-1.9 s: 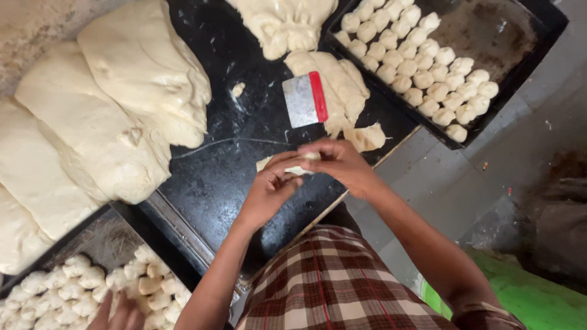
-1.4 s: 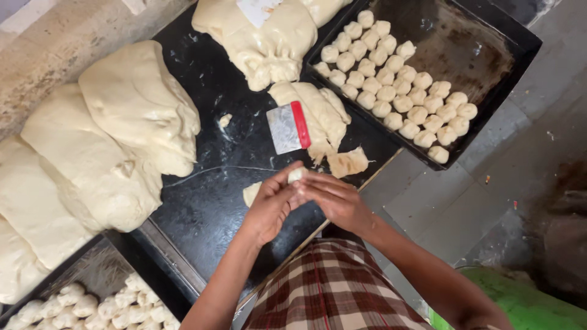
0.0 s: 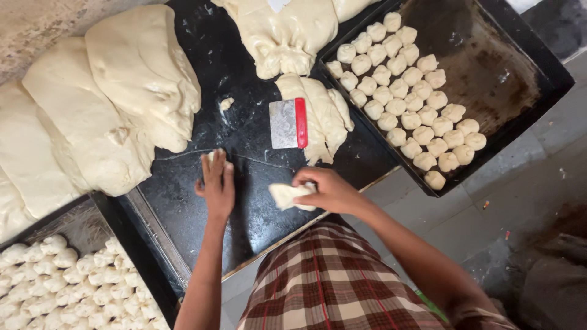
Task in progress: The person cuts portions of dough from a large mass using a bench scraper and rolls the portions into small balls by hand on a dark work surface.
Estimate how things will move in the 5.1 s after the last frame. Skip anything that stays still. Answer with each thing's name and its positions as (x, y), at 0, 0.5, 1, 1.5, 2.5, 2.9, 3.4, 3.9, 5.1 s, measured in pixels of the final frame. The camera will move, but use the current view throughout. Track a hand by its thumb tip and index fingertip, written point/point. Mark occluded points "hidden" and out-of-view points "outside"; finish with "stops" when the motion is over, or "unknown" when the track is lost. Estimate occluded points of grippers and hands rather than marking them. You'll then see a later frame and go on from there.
bench scraper with red handle: (288, 123) (275, 118) (299, 153) (314, 120) stops
flat dough piece: (293, 195) (280, 179) (261, 180) (192, 199) (224, 197) (241, 191) (280, 164) (348, 157) hidden
small dough piece: hidden hidden (281, 181) (281, 181) (281, 181) (281, 181) (281, 181) (281, 181) (262, 180)
left hand: (227, 169)/(220, 154) (268, 192)/(269, 184) (255, 186)/(256, 180) (185, 199)/(188, 183) (223, 202)/(231, 185) (235, 189)/(233, 181) (278, 168)/(275, 159) (342, 174)/(361, 150) (210, 164)/(213, 153)
right hand: (297, 201)/(297, 187) (268, 123)/(285, 88) (286, 149)/(309, 126) (208, 120)/(201, 98) (225, 213)/(209, 207) (243, 217)/(241, 208) (289, 177)/(281, 169) (352, 167)/(347, 137) (267, 185)/(258, 172)

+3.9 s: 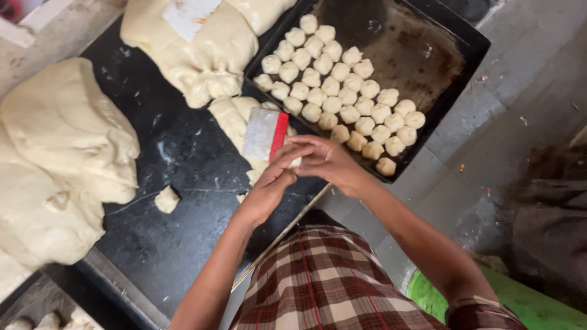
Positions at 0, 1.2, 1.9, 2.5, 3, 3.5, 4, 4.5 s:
bench scraper with red handle: (266, 134) (266, 134) (266, 134) (266, 134) (266, 134) (266, 134) (266, 134) (221, 107)
small dough piece: (166, 199) (177, 190) (209, 212) (208, 207) (254, 189) (312, 164) (325, 108) hidden
small dough piece: (242, 198) (224, 204) hidden hidden (218, 204) (218, 204) (225, 206) (200, 216)
left hand: (293, 179)/(304, 152) (168, 201)/(168, 189) (205, 214)/(209, 196) (200, 224)/(211, 206) (249, 200)/(260, 174) (289, 154)/(279, 121) (238, 211)/(223, 202) (211, 223)/(193, 203)
right hand: (296, 170)/(286, 143) (228, 208)/(215, 197) (205, 215)/(201, 206) (215, 215)/(209, 197) (263, 199)/(252, 196) (318, 165)/(313, 155) (322, 125)/(313, 112) (238, 112)/(208, 107)

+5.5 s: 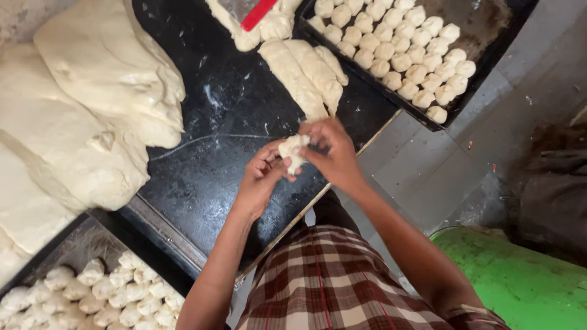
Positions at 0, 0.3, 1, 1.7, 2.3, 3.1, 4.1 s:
small dough piece: (293, 151) (277, 152) (279, 115) (320, 121) (306, 116) (470, 52) (462, 49)
long dough strip: (293, 81) (293, 81) (293, 81) (293, 81) (293, 81) (293, 81) (303, 141)
left hand: (289, 163)/(290, 142) (283, 160)/(285, 142) (294, 125)/(289, 106) (333, 112)/(333, 86) (328, 105)/(322, 86) (396, 79)/(362, 49) (300, 153)/(289, 140)
right hand: (301, 149)/(300, 136) (293, 178)/(286, 161) (334, 158)/(324, 132) (354, 124)/(351, 106) (364, 117)/(360, 96) (494, 59)/(495, 46) (323, 133)/(301, 129)

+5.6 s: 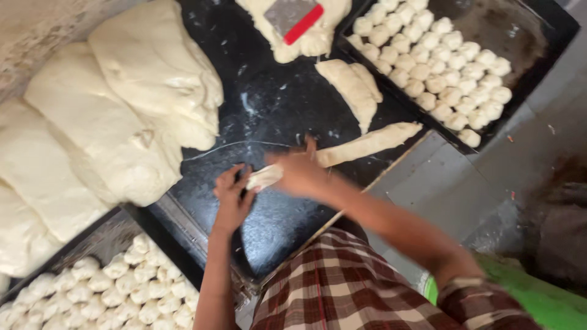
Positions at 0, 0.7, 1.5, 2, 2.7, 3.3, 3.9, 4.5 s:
bench scraper with red handle: (293, 16) (288, 26) (316, 145) (357, 126) (401, 120) (284, 90) stops
long dough strip: (344, 152) (332, 148) (360, 146) (360, 146) (360, 146) (360, 146) (360, 146) hidden
small dough piece: hidden hidden (269, 185) (278, 167) (327, 121) (351, 124) (373, 121) (433, 112)
left hand: (259, 190)/(252, 169) (268, 181)/(257, 161) (266, 188)/(261, 178) (275, 174)/(266, 155) (324, 123)/(314, 105) (347, 128)/(347, 114) (376, 132)/(374, 108) (431, 129)/(444, 102)
right hand: (264, 174)/(262, 142) (292, 39)/(296, 32) (320, 132)/(327, 116) (363, 117)/(373, 102) (413, 100)/(420, 89) (370, 140)/(367, 115) (392, 129)/(386, 121) (441, 117)/(425, 94)

